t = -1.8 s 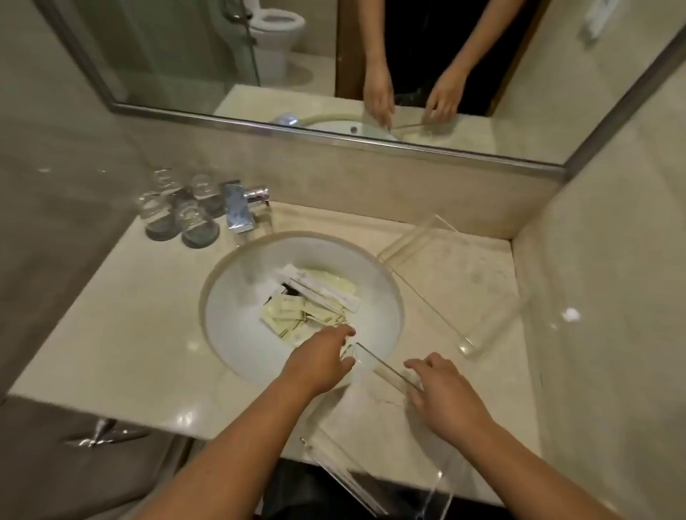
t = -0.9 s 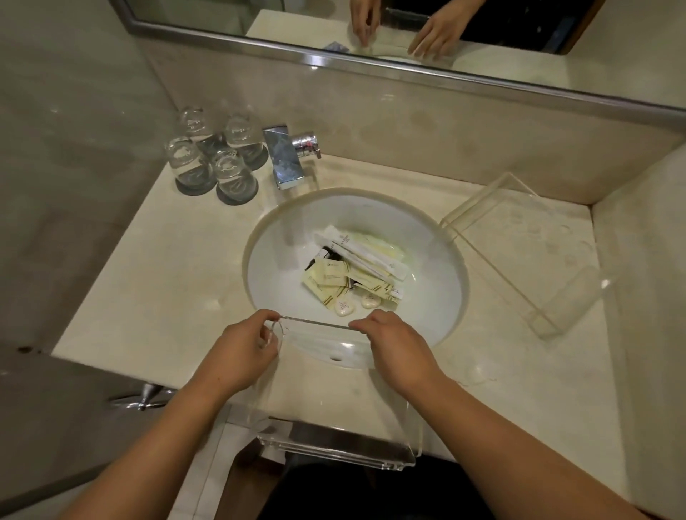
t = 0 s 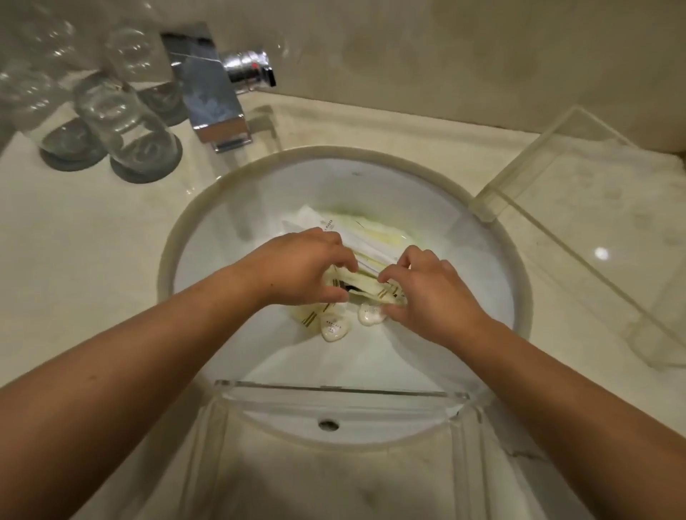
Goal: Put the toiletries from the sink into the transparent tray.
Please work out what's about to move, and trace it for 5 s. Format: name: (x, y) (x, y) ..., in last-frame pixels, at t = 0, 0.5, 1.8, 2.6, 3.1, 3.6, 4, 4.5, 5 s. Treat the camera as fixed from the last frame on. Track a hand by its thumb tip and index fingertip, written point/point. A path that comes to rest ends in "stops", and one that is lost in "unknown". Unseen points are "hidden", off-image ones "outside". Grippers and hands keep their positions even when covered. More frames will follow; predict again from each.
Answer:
square pale sachet with gold stripes: (364, 284) (374, 278) (287, 507) (272, 506) (270, 496) stops
square pale yellow sachet with gold stripes: (311, 311) (311, 311) (311, 311) (311, 311) (311, 311) (311, 311) (311, 311) (316, 293) (314, 275)
left hand: (351, 294)/(358, 268) (365, 273)/(359, 265) (262, 519)/(267, 492) outside/(279, 493) outside/(275, 479) (270, 309)/(290, 293) (286, 319)/(318, 276) (301, 291)/(312, 278) (304, 266)/(302, 262)
right hand: (380, 305)/(380, 278) (381, 281)/(386, 274) outside/(271, 511) outside/(253, 506) outside/(270, 499) (353, 323)/(348, 305) (338, 309)/(330, 281) (328, 322)/(321, 278) (330, 287)/(329, 266)

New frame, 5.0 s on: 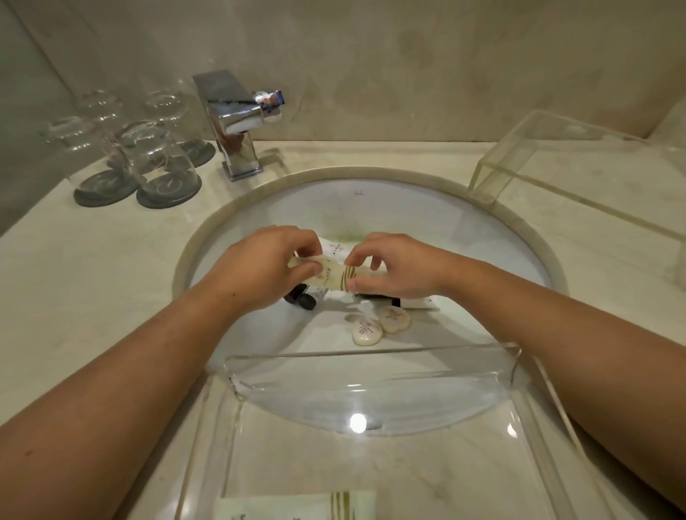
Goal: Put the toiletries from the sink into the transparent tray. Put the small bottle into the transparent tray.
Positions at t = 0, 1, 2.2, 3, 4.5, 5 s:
square pale yellow sachet with gold stripes: (330, 274) (380, 330) outside outside outside outside
left hand: (320, 264)/(316, 262) (363, 324)/(361, 277) outside outside/(403, 506) (323, 270)/(328, 255) (326, 264)/(341, 246)
right hand: (347, 284)/(344, 270) (412, 333)/(384, 262) outside outside/(379, 491) (399, 269)/(391, 262) (401, 273)/(388, 252)

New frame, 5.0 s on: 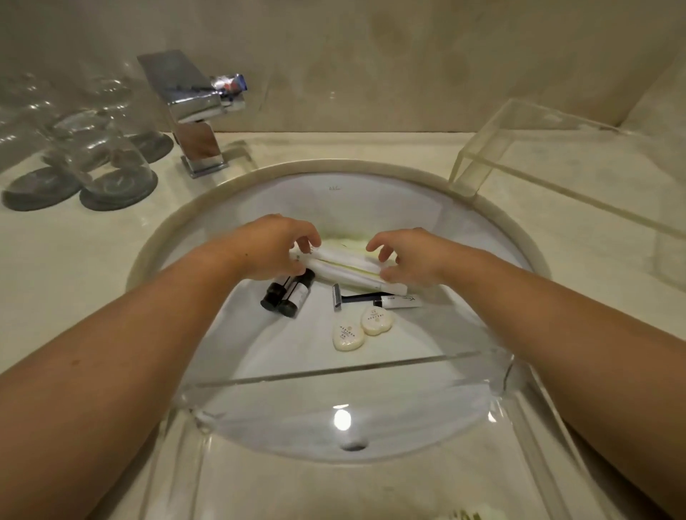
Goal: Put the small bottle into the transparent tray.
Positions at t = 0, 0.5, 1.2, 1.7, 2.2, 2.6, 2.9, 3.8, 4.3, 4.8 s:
long white toiletry packet: (348, 276) (351, 278) (353, 276) (347, 249) (373, 311) (393, 487) (401, 493) (355, 493) (355, 475) (361, 468)
long white toiletry packet: (349, 261) (351, 262) (351, 254) (353, 210) (374, 207) (390, 221) (382, 248) (352, 426) (349, 417) (356, 410)
left hand: (302, 266)/(318, 245) (305, 269)/(324, 250) (307, 263)/(325, 240) (311, 233)/(316, 173) (307, 285)/(310, 159) (311, 418)/(329, 367) (321, 471)/(330, 427) outside/(276, 472) (280, 497)/(292, 442) (287, 498)/(301, 440)
right hand: (382, 272)/(368, 250) (383, 278)/(367, 252) (392, 259)/(370, 244) (399, 233)/(380, 209) (444, 241)/(421, 203) (493, 287)/(473, 231) (499, 317)/(479, 256) (441, 435)/(407, 415) (426, 463)/(382, 409) (433, 483)/(396, 406)

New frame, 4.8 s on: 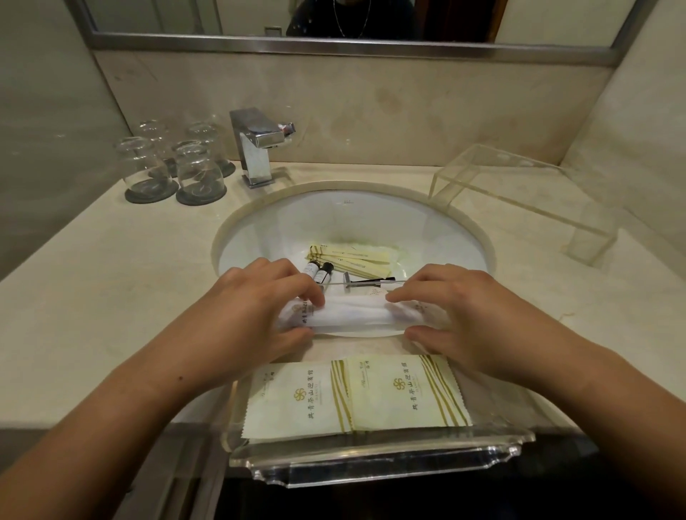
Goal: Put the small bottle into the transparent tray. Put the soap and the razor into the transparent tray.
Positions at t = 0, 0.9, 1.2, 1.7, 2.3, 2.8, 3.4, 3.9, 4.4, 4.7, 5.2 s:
long yellow packet with gold stripes: (352, 255) (352, 255) (352, 255) (352, 255) (352, 255) (348, 250) (347, 244) (347, 225) (353, 227) (352, 243) (351, 313)
left hand: (321, 332)/(329, 305) (327, 317)/(336, 302) (333, 325)/(338, 302) (323, 245)/(328, 241) (326, 246)/(334, 235) (327, 260)/(336, 239) (325, 250)/(334, 234) (328, 215)/(334, 201) (328, 212)/(333, 209) (331, 268)/(337, 229) (310, 321)/(318, 299)
right hand: (403, 335)/(383, 297) (408, 306)/(383, 293) (401, 315)/(383, 294) (395, 246)/(384, 233) (368, 263)/(364, 244) (364, 274)/(355, 247) (374, 237)/(358, 231) (371, 219)/(361, 213) (376, 243)/(364, 208) (379, 263)/(365, 225) (381, 336)/(359, 282)

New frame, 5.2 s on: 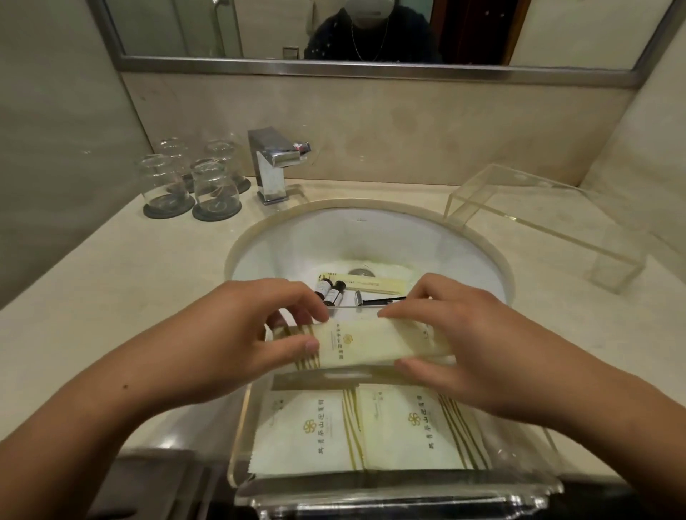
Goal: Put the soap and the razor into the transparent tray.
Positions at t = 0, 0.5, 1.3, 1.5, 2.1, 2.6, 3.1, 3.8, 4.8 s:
long yellow packet with gold stripes: (364, 341) (359, 369) stops
left hand: (322, 350)/(331, 327) (315, 417)/(317, 365) (335, 439)/(330, 385) (330, 465)/(337, 386) (329, 481)/(347, 402) (325, 386)/(332, 333) (324, 370)/(332, 328) (331, 257)/(336, 252) (350, 280)/(355, 271)
right hand: (396, 368)/(373, 309) (393, 401)/(390, 360) (390, 437)/(366, 376) (391, 455)/(362, 378) (389, 461)/(359, 380) (390, 384)/(368, 336) (390, 366)/(364, 321) (397, 264)/(389, 255) (383, 281)/(377, 276)

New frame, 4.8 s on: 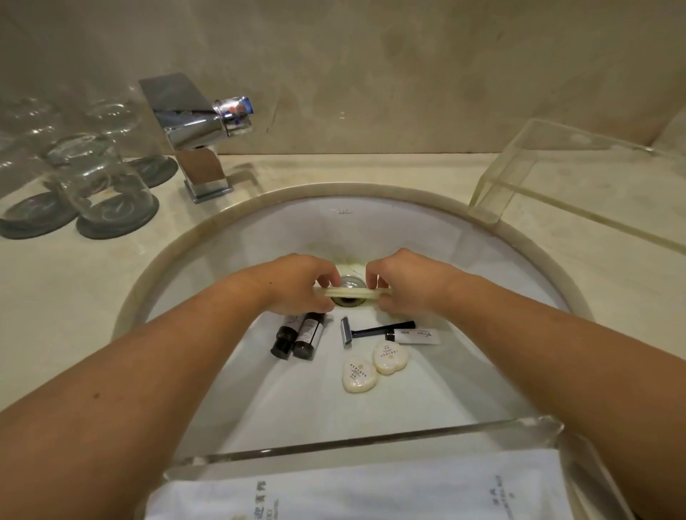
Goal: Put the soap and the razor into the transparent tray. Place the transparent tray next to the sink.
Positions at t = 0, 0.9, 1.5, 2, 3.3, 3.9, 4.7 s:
long yellow packet with gold stripes: (352, 292) (360, 274) (364, 295) (370, 389) outside outside outside
left hand: (333, 303)/(339, 285) (323, 287)/(333, 254) (321, 330)/(334, 281) outside/(319, 375) outside (232, 455)/(250, 427) (300, 316)/(288, 298)
right hand: (380, 298)/(371, 290) (395, 260)/(376, 263) (417, 334)/(398, 277) (454, 454)/(411, 341) outside (434, 461)/(399, 419) (335, 338)/(307, 317)

